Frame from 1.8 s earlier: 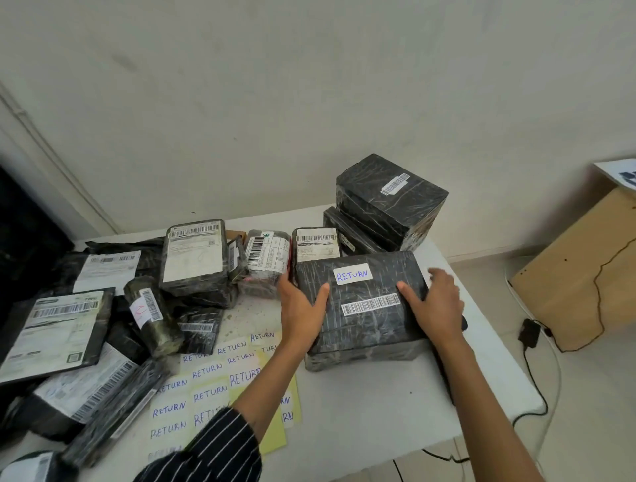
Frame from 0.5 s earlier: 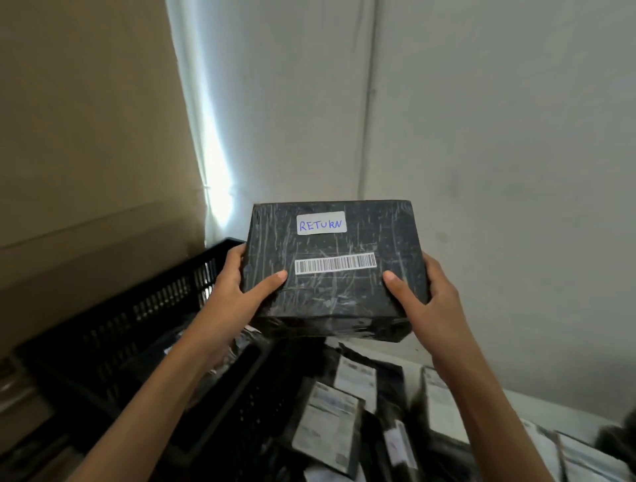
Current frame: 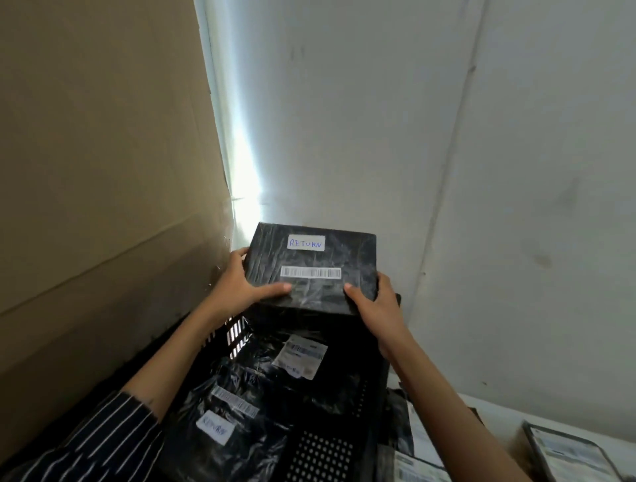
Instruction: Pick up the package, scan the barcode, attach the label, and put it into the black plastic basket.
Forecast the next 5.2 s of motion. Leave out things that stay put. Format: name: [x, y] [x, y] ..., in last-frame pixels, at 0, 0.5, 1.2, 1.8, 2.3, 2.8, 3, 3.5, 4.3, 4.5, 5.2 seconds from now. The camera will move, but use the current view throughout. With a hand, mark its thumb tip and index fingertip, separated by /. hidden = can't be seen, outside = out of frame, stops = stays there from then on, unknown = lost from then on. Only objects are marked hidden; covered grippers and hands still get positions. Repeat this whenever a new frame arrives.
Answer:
black wrapped box with RETURN label: [312, 270] [286, 295] [286, 303] [284, 303] [283, 303] hidden hidden hidden hidden hidden hidden
left hand: [295, 289]/[254, 248] [271, 296]/[237, 244] [256, 327]/[263, 286] [258, 334]/[260, 287] [391, 335]/[391, 325] outside outside outside outside outside outside
right hand: [345, 283]/[363, 267] [325, 296]/[337, 290] [296, 323]/[331, 302] [293, 329]/[322, 303] [443, 367]/[444, 366] outside outside outside unknown

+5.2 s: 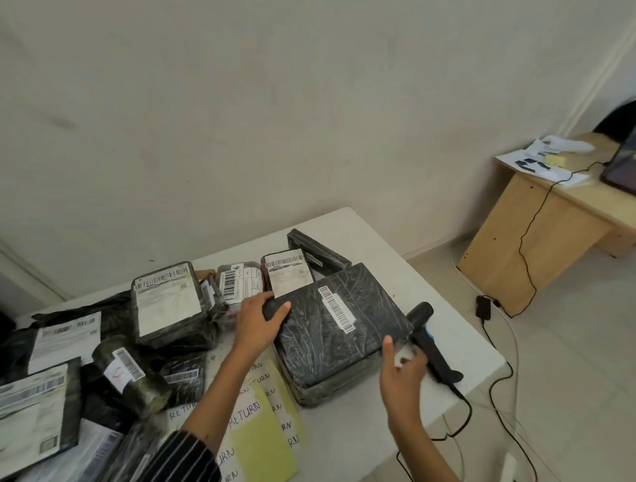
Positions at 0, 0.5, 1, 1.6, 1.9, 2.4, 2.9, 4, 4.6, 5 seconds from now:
black wrapped box with barcode sticker: [336, 330] [349, 327] [349, 317] [350, 312] [360, 309] [362, 297] stops
black handheld barcode scanner: [429, 343] [429, 343] [429, 343] [425, 331] [454, 316] [413, 342] [408, 344] [414, 359] [418, 367] [419, 368]
left hand: [290, 302]/[272, 292] [335, 323]/[316, 323] [358, 347]/[316, 306] [369, 353]/[315, 294] [389, 354]/[326, 296] [377, 344]/[338, 298] [376, 346]/[350, 318] [369, 352]/[349, 323] stops
right hand: [387, 335]/[409, 341] [396, 287]/[385, 287] [382, 296]/[393, 271] [415, 346]/[427, 338] [440, 334]/[445, 335] [394, 358]/[402, 366] [388, 361]/[395, 362] [391, 374]/[403, 379] [394, 380]/[405, 380] [395, 382]/[405, 381]

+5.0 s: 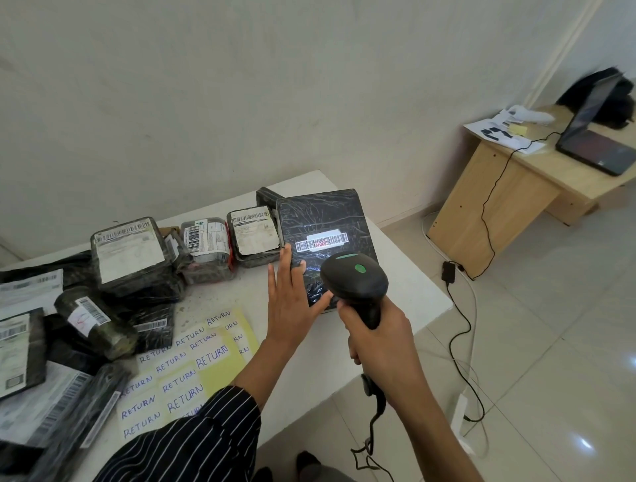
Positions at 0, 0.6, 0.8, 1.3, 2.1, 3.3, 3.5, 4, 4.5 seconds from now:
black wrapped box with barcode sticker: [325, 246] [325, 247] [325, 247] [326, 247] [326, 247] [325, 248] [325, 247] [326, 249] [331, 258]
left hand: [325, 291]/[307, 267] [325, 291]/[306, 267] [327, 292]/[308, 269] [326, 293]/[308, 269] [326, 293]/[307, 268] [327, 293]/[308, 271] [325, 294]/[308, 270] [326, 294]/[308, 275] [330, 300]/[309, 284]
right hand: [337, 300]/[347, 301] [337, 298]/[346, 300] [338, 299]/[346, 300] [336, 300]/[345, 304] [337, 301]/[345, 305] [340, 300]/[347, 307] [339, 301]/[346, 307] [340, 302]/[347, 312] [339, 311]/[345, 321]

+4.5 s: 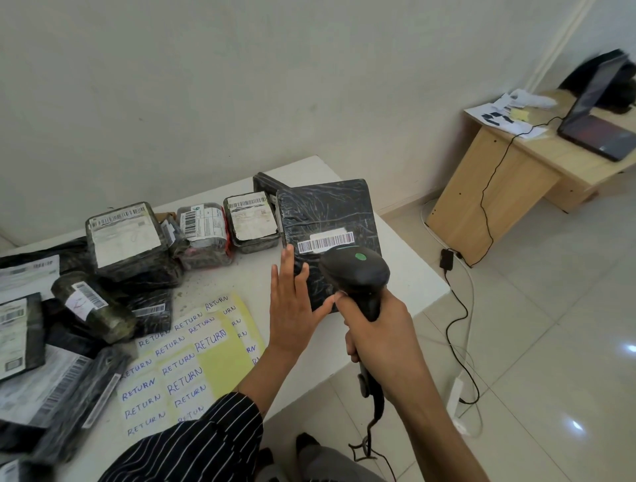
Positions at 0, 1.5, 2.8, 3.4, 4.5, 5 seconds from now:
black wrapped box with barcode sticker: [328, 241] [325, 231] [331, 233] [315, 226] [321, 206] [321, 208]
black handheld barcode scanner: [357, 276] [390, 258] [347, 148] [278, 151] [349, 244] [348, 245]
left hand: [327, 283]/[306, 268] [329, 270]/[302, 253] [317, 268]/[307, 267] [317, 250]/[267, 224] [318, 240]/[276, 207] [319, 241]/[285, 205]
right hand: [336, 291]/[341, 301] [355, 262]/[382, 266] [335, 172]/[357, 159] [282, 172]/[298, 155] [331, 251]/[339, 260] [329, 253]/[336, 260]

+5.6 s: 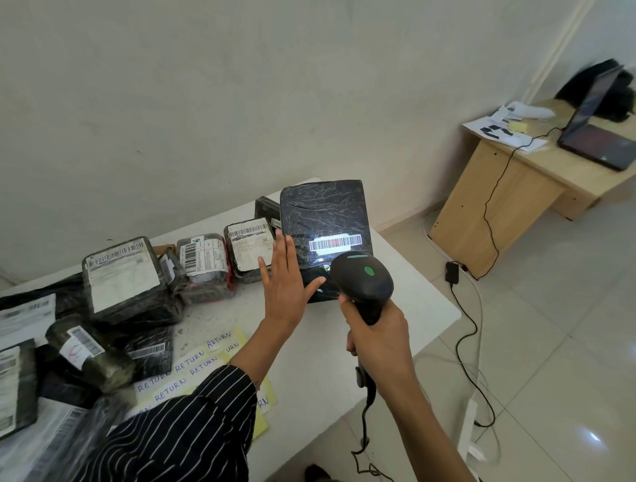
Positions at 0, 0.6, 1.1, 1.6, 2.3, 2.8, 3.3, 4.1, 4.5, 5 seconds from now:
black wrapped box with barcode sticker: [325, 238] [326, 239] [326, 240] [326, 240] [327, 237] [330, 249] [330, 254] stops
black handheld barcode scanner: [363, 283] [368, 291] [371, 294] [371, 295] [375, 279] [370, 270] [367, 292] [366, 301] stops
left hand: [323, 274]/[286, 235] [321, 274]/[283, 235] [322, 274]/[283, 236] [323, 275]/[284, 234] [323, 270]/[286, 229] [328, 279]/[282, 238] [328, 291]/[285, 260] [331, 290]/[284, 257] [326, 290]/[286, 256] [326, 290]/[285, 257]
right hand: [342, 295]/[350, 306] [344, 301]/[351, 307] [349, 304]/[354, 312] [349, 307]/[354, 309] [353, 289]/[361, 294] [353, 279]/[365, 273] [346, 303]/[368, 286] [345, 312]/[352, 318] stops

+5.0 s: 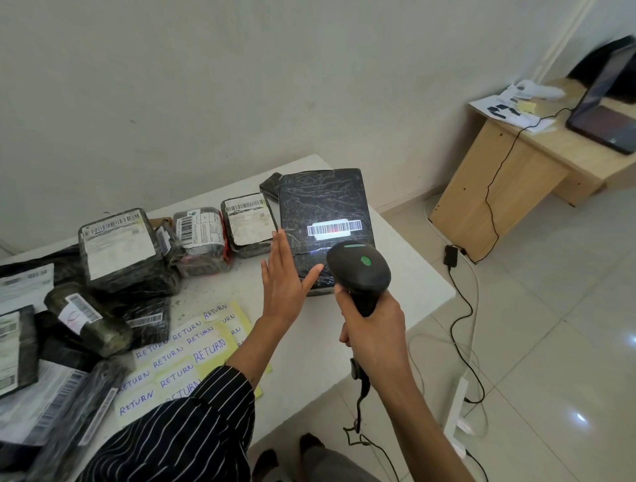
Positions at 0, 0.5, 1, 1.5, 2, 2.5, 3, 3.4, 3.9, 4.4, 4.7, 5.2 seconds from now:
black wrapped box with barcode sticker: [325, 230] [325, 230] [326, 229] [326, 230] [264, 171] [98, 160] [78, 174] stops
black handheld barcode scanner: [359, 274] [360, 273] [367, 265] [370, 254] [327, 206] [188, 183] [153, 199] [139, 217] [136, 216] [138, 215] [140, 216] [218, 214]
left hand: [320, 263]/[280, 229] [321, 264]/[280, 228] [323, 263]/[271, 230] [321, 267]/[297, 249] [262, 229]/[237, 208] [114, 220]/[65, 206] [90, 226]/[26, 217] [85, 226]/[27, 220] [87, 229]/[30, 222] [88, 231]/[30, 224] stops
right hand: [338, 284]/[345, 289] [339, 284]/[346, 290] [347, 276]/[356, 276] [353, 261]/[359, 255] [308, 223]/[316, 226] [167, 208]/[175, 198] [134, 220]/[149, 198] [112, 242]/[132, 244] [107, 242]/[130, 253] [109, 241]/[133, 259] [112, 243]/[134, 259] [200, 237]/[216, 230]

